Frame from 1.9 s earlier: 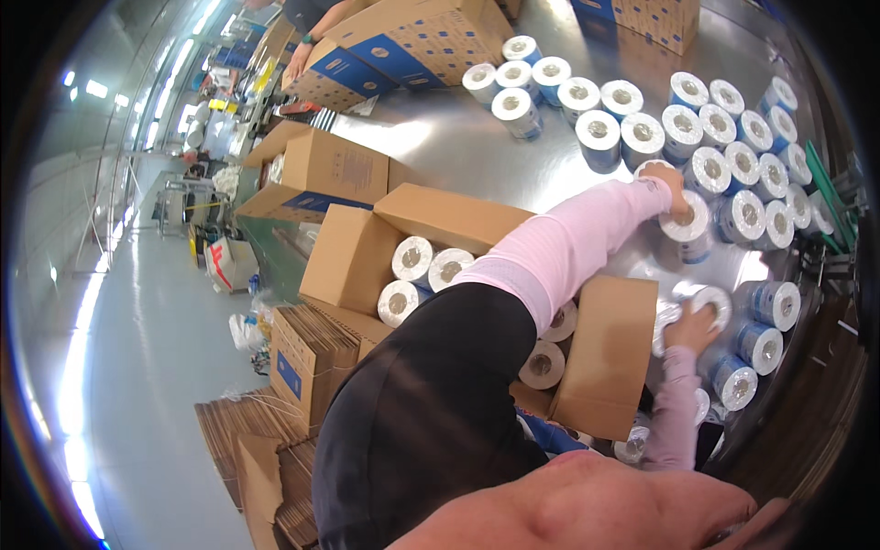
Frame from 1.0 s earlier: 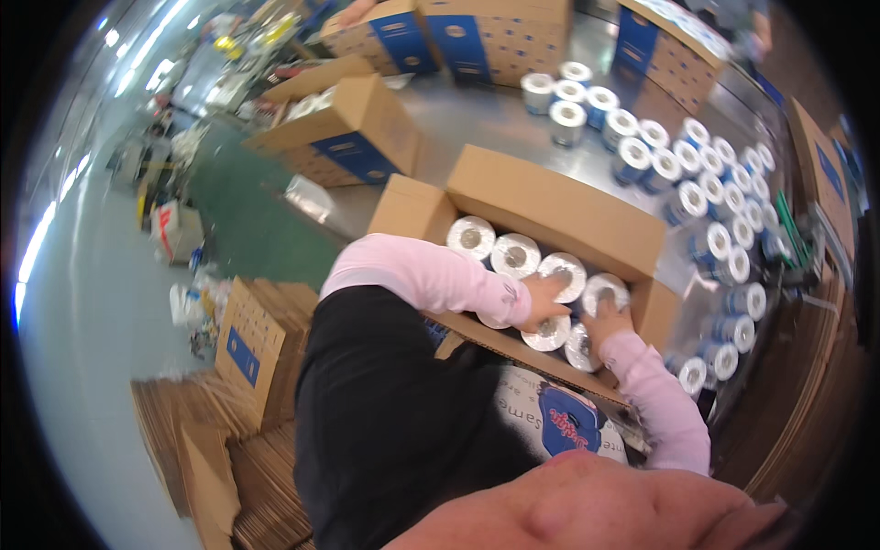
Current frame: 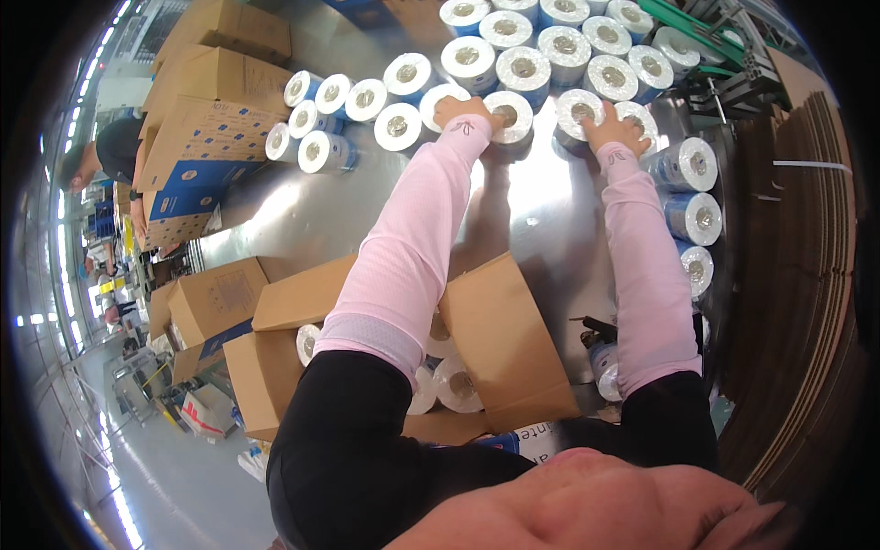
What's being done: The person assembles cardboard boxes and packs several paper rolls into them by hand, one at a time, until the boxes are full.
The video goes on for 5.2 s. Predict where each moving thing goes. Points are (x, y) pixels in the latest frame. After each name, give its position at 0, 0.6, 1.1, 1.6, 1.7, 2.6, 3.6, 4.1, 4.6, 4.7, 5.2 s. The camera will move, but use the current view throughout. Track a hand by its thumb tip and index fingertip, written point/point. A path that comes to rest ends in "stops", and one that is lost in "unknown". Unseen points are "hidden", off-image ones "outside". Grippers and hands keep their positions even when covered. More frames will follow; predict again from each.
cardboard box with blue print: (413, 357) (413, 357) (413, 357) (413, 357) (396, 352) (381, 359) (381, 359) (381, 374) (376, 378) (367, 389) (372, 391)
pair of wrapped paper rolls: (477, 114) (356, 215) (300, 432) (298, 402) (298, 402) (298, 402) (298, 402) (298, 402) hidden hidden hidden
pair of wrapped paper rolls: (605, 124) (597, 297) (359, 429) (288, 496) (288, 496) (288, 496) (288, 496) (288, 496) (288, 496) (288, 496) hidden
pair of wrapped paper rolls: (403, 107) (403, 107) (403, 107) (403, 107) (403, 107) (379, 159) (378, 439) (327, 503) (327, 503) (327, 503) hidden
pair of wrapped paper rolls: (690, 191) (690, 191) (690, 191) (690, 191) (690, 191) (618, 151) (470, 353) (505, 342) hidden hidden hidden
left hand: (510, 119)/(473, 110) (314, 217)/(322, 184) (297, 424)/(294, 406) (294, 317)/(293, 292) (327, 240)/(327, 215) (406, 163)/(391, 146) (412, 406)/(415, 387) (269, 394)/(253, 381) (351, 406)/(305, 372) (338, 391)/(291, 367) (319, 376)/(346, 355)
right hand: (582, 118)/(608, 104) (567, 285)/(576, 267) (442, 337)/(424, 273) (412, 337)/(384, 302) (442, 324)/(434, 275) (615, 158)/(621, 138) (460, 401)/(447, 390) (607, 341)/(618, 343) (413, 281)/(408, 257) (435, 321)/(429, 294) (503, 415)/(501, 387)

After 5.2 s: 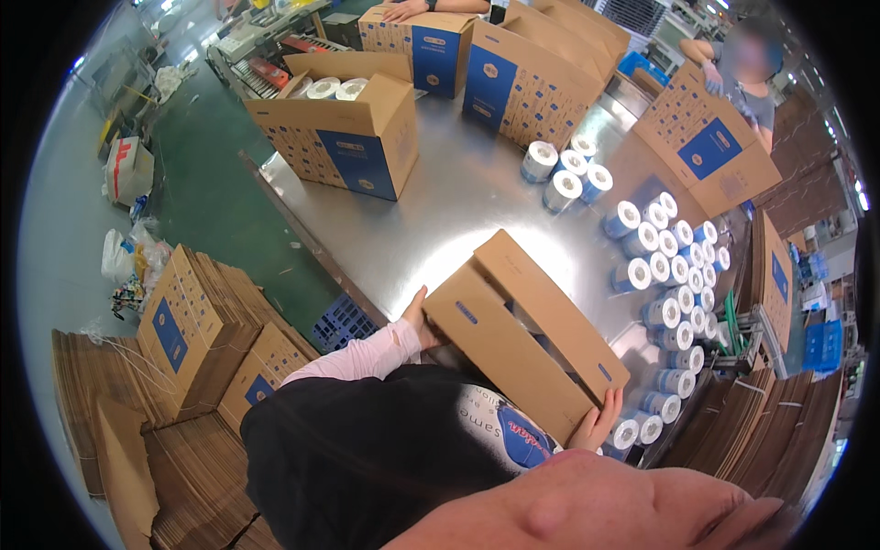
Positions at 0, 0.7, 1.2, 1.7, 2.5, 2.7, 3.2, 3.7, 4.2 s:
cardboard box with blue print: (523, 337) (468, 145) (415, 66) (450, 76) stops
cardboard box filled with rolls: (344, 131) (339, 117) (337, 109) (358, 107) stops
folding cardboard box: hidden hidden hidden (810, 462) (820, 420) (777, 293) (526, 295) (505, 161) (504, 188)
left hand: (424, 283)/(455, 295) (352, 136)/(315, 110) (366, 135)/(330, 133) (420, 317)/(429, 307) (490, 358)/(493, 346) (515, 298)/(520, 281) (518, 290)/(500, 235) (498, 233)/(501, 214) (490, 264)/(499, 246)
right hand: (597, 410)/(611, 391) (536, 202)/(562, 192) (463, 136)/(464, 133) (706, 362)/(718, 353) (771, 517)/(774, 517) (761, 486)/(776, 465) (582, 377)/(588, 353) (502, 237)/(500, 216) (543, 297)/(542, 268)

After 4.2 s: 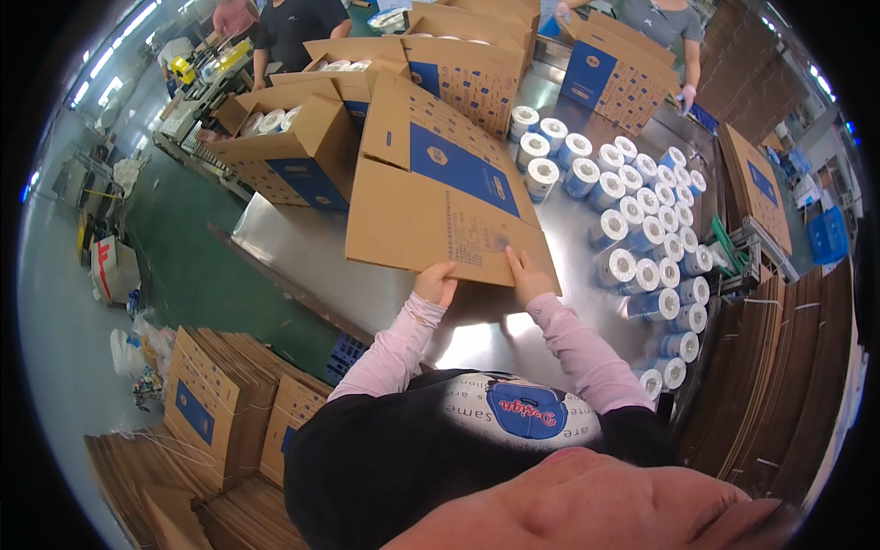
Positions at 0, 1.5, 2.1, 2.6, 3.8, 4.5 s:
folding cardboard box: (447, 186) (505, 309) (541, 304) (555, 325) (519, 326) (520, 310)
left hand: (453, 263)/(458, 242) (463, 152)/(430, 136) (392, 223)/(425, 192) (503, 278)/(482, 258) (581, 344)/(576, 324) (424, 258)/(429, 247)
right hand: (521, 277)/(511, 249) (587, 398)/(599, 331) (666, 307)/(658, 295) (648, 267)/(657, 233) (657, 310)/(648, 289) (604, 344)/(616, 328)

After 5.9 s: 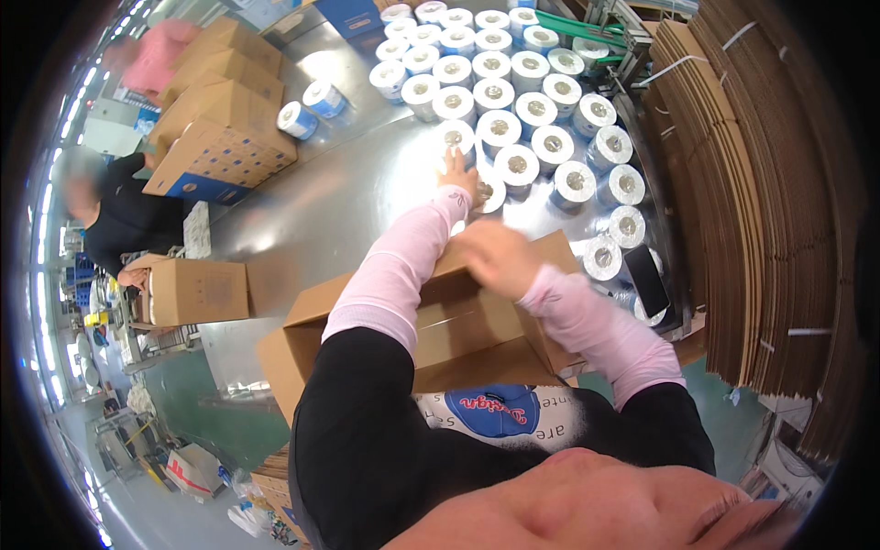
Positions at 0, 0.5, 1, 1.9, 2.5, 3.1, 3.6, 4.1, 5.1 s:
pair of wrapped paper rolls: (467, 165) (466, 171) (372, 205) (449, 303) stops
pair of wrapped paper rolls: (571, 188) (559, 169) (591, 142) (499, 289) stops
pair of wrapped paper rolls: (509, 151) (509, 151) (509, 151) (509, 151) (494, 157) (337, 346) (390, 330) (390, 330) hidden
pair of wrapped paper rolls: hidden hidden hidden (632, 205) (610, 204) (400, 337) (409, 321) (409, 321) hidden
pair of wrapped paper rolls: hidden hidden hidden hidden hidden (419, 145) (419, 145) (430, 147) (340, 355)
pair of wrapped paper rolls: hidden hidden hidden hidden hidden (525, 140) (525, 140) (544, 139) (386, 334)
left hand: (478, 198)/(472, 175) (469, 183)/(470, 174) (384, 228)/(386, 199) (500, 158)/(502, 147) (498, 152)/(487, 138) (334, 366)/(341, 346) (399, 252)/(405, 249) (445, 156)/(433, 140) (350, 369)/(352, 351)
right hand: (478, 243)/(470, 233) (552, 180)/(548, 175) (594, 168)/(591, 148) (531, 230)/(526, 189) (611, 211)/(605, 196) (402, 328)/(391, 315) (449, 256)/(432, 224) (534, 146)/(540, 128) (393, 356)/(374, 340)

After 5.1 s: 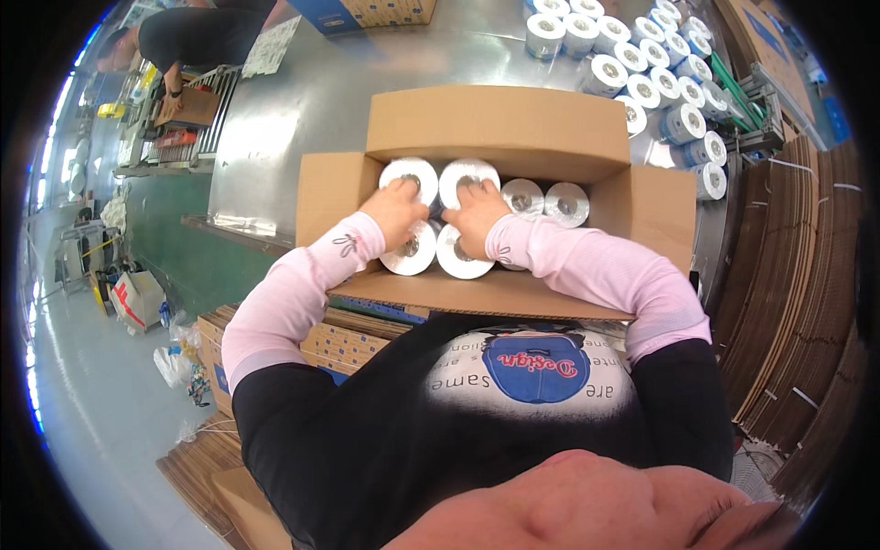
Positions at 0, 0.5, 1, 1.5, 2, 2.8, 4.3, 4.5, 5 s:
pair of wrapped paper rolls: (408, 216) (447, 209) (447, 209) (447, 209) (447, 209) (447, 209) (447, 209) (447, 209) hidden
pair of wrapped paper rolls: (467, 217) (464, 240) (464, 240) (464, 240) (464, 240) (464, 240) (464, 240) (464, 240) hidden
pair of wrapped paper rolls: hidden (618, 111) (608, 132) (593, 122) (530, 237) (522, 223) stops
pair of wrapped paper rolls: hidden (704, 118) (693, 135) (674, 164) (624, 230) (578, 218) stops
pair of wrapped paper rolls: hidden hidden hidden hidden hidden (585, 76) (522, 59) (449, 169) (397, 220)
pair of wrapped paper rolls: hidden hidden hidden hidden hidden hidden (631, 140) (677, 108) (459, 219)
left hand: (406, 237)/(419, 219) (601, 100)/(594, 85) (605, 155)/(621, 139) (598, 117)/(599, 105) (511, 233)/(517, 216) (600, 78)/(586, 59) (509, 46)/(517, 39) (432, 147)/(448, 136) (390, 240)/(407, 222)
right hand: (467, 242)/(450, 218) (622, 165)/(624, 138) (685, 125)/(702, 131) (611, 215)/(618, 200) (649, 234)/(630, 203) (657, 223)/(653, 214) (624, 146)/(626, 138) (698, 120)/(689, 113) (459, 238)/(442, 213)

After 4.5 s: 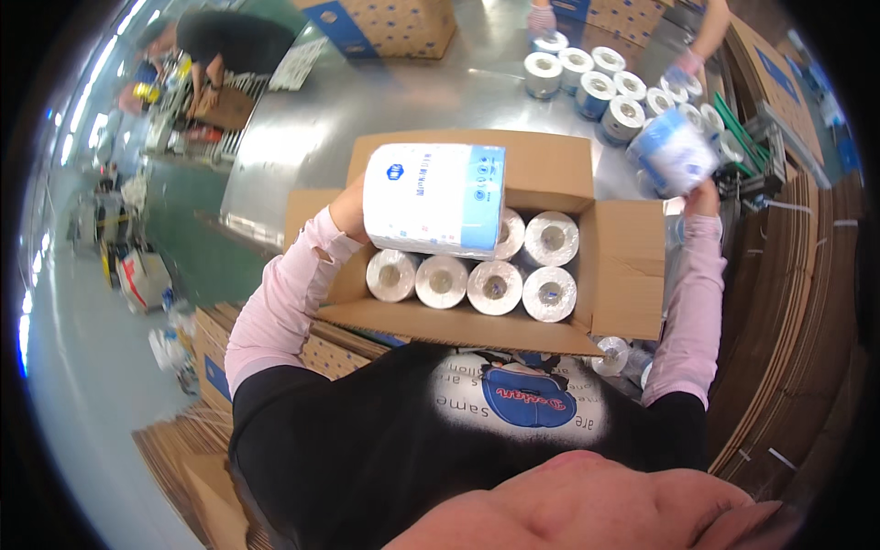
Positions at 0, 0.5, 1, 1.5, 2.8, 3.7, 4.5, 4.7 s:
pair of wrapped paper rolls: (433, 197) (378, 239) stops
pair of wrapped paper rolls: (674, 151) (433, 244) (436, 255) stops
pair of wrapped paper rolls: hidden (625, 117) (625, 117) (633, 130) (508, 279) (500, 261) (501, 264) (503, 269)
wrapped paper roll: hidden hidden (681, 175) (666, 182) (565, 239) stops
wrapped paper roll: hidden (705, 226) (705, 226) (699, 196) (562, 327) (583, 295) (572, 314) (564, 314)
left hand: (412, 175)/(432, 165) (372, 257)/(390, 242) (547, 126)/(550, 112) (646, 147)/(629, 122) (462, 278)/(493, 247) (473, 301)/(479, 290) stops
right hand: (695, 164)/(687, 157) (433, 262)/(420, 237) (645, 216)/(652, 202) (670, 181)/(686, 180) (558, 275)/(545, 264) (608, 275)/(598, 250) (596, 342)/(583, 335) (586, 342)/(569, 337)

